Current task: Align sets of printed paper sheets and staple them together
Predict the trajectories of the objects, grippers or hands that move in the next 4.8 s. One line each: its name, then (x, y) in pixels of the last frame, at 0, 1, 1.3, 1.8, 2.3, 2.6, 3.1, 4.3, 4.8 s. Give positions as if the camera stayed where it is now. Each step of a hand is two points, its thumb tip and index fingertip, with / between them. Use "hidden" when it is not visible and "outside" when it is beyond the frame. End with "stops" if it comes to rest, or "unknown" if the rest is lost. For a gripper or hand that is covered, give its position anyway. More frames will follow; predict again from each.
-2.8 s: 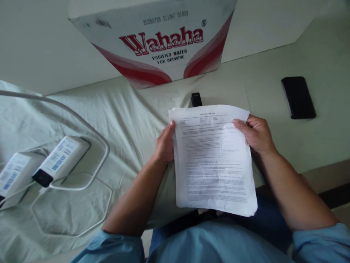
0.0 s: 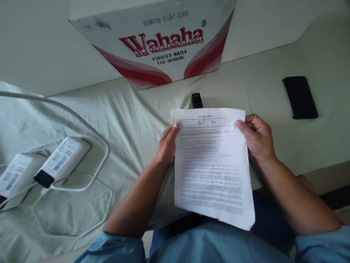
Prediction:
stack of printed paper sheets: (212, 163) (212, 160) (210, 161) (209, 161) (211, 161) (215, 166) (215, 172) (214, 166) (214, 165)
black stapler: (197, 102) (197, 102) (197, 102) (197, 102) (197, 102) (197, 102) (197, 102) (197, 102) (203, 110)
left hand: (178, 121)/(185, 127) (178, 121)/(185, 128) (175, 122)/(181, 130) (179, 125)/(181, 134) (180, 124)/(182, 137) (182, 121)/(183, 128) (181, 130)/(182, 136) (185, 127)/(196, 110) (184, 127)/(201, 117)
right hand: (234, 120)/(240, 126) (233, 120)/(240, 128) (231, 122)/(239, 129) (238, 114)/(235, 108) (238, 113)/(240, 126) (232, 117)/(241, 129) (224, 125)/(231, 133) (228, 120)/(227, 126) (227, 119)/(226, 126)

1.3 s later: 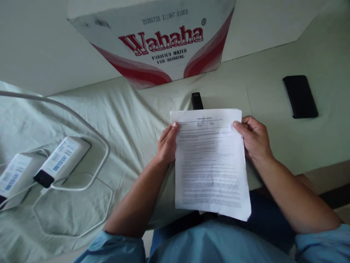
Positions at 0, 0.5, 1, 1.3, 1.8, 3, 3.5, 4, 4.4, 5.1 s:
stack of printed paper sheets: (210, 161) (209, 161) (211, 160) (215, 165) (215, 171) (214, 165) (214, 164) (229, 175) (229, 163) (224, 155)
black stapler: (197, 102) (197, 102) (197, 102) (197, 102) (197, 102) (197, 102) (202, 109) (209, 107) stops
left hand: (175, 121)/(181, 129) (179, 124)/(181, 134) (180, 124)/(182, 136) (182, 120)/(183, 127) (181, 129)/(182, 136) (185, 126)/(196, 109) (184, 127)/(201, 116) (182, 111)/(188, 113) (193, 124)/(193, 123) (194, 126)/(181, 131)
right hand: (231, 122)/(239, 129) (238, 113)/(235, 107) (238, 112)/(240, 125) (232, 117)/(241, 128) (224, 124)/(230, 132) (228, 119)/(227, 126) (227, 119)/(226, 126) (227, 128)/(230, 136) (232, 116)/(242, 127) (237, 115)/(243, 125)

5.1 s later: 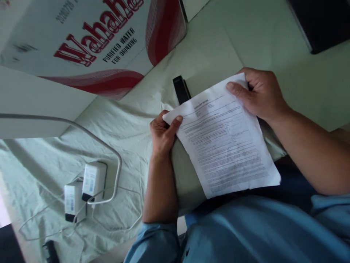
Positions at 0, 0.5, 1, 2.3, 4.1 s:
stack of printed paper sheets: (224, 139) (226, 141) (223, 137) (218, 135) (216, 136)
left hand: (181, 117)/(172, 126) (179, 121)/(178, 120) (164, 113)/(164, 114) (168, 113)/(177, 122) (166, 114)/(177, 131)
right hand: (223, 86)/(238, 94) (219, 94)/(229, 94) (230, 85)/(241, 79) (233, 74)/(240, 81) (239, 77)/(247, 76)

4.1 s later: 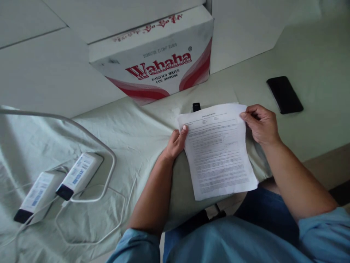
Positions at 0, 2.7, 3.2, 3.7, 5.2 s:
stack of printed paper sheets: (217, 150) (215, 148) (216, 148) hidden (229, 164)
left hand: (187, 125)/(186, 141) (190, 123)/(187, 131) (190, 123)/(189, 134) unknown

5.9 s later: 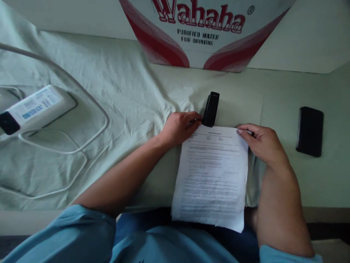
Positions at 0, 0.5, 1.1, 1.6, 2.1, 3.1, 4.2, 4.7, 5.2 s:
stack of printed paper sheets: (212, 175) (209, 173) (209, 172) (212, 173) (212, 174) (210, 173) (209, 174) (203, 175) (203, 175)
left hand: (198, 122)/(201, 122) (193, 118)/(200, 117) (194, 120)/(204, 114) (199, 123)/(202, 118) (197, 124)/(201, 125) (196, 123)/(199, 125) (199, 124)/(201, 126) stops
right hand: (237, 130)/(234, 132) (236, 130)/(234, 131) (238, 129)/(235, 130) (239, 128)/(237, 127) (238, 129)/(237, 128) (235, 127)/(229, 127) (233, 127)/(230, 132) (232, 128)/(229, 134) (232, 128)/(227, 129)

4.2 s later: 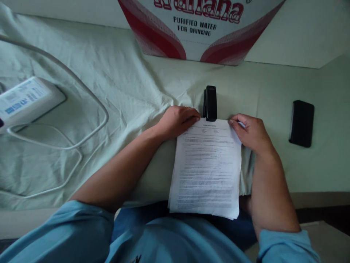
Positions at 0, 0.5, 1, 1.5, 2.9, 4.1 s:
stack of printed paper sheets: (207, 167) (202, 168) (202, 167) (200, 167) (200, 167) (203, 164)
right hand: (230, 121)/(227, 125) (229, 121)/(226, 127) (229, 122)/(224, 123) (233, 124)/(226, 123) (223, 123)/(219, 126) (233, 123)/(233, 127)

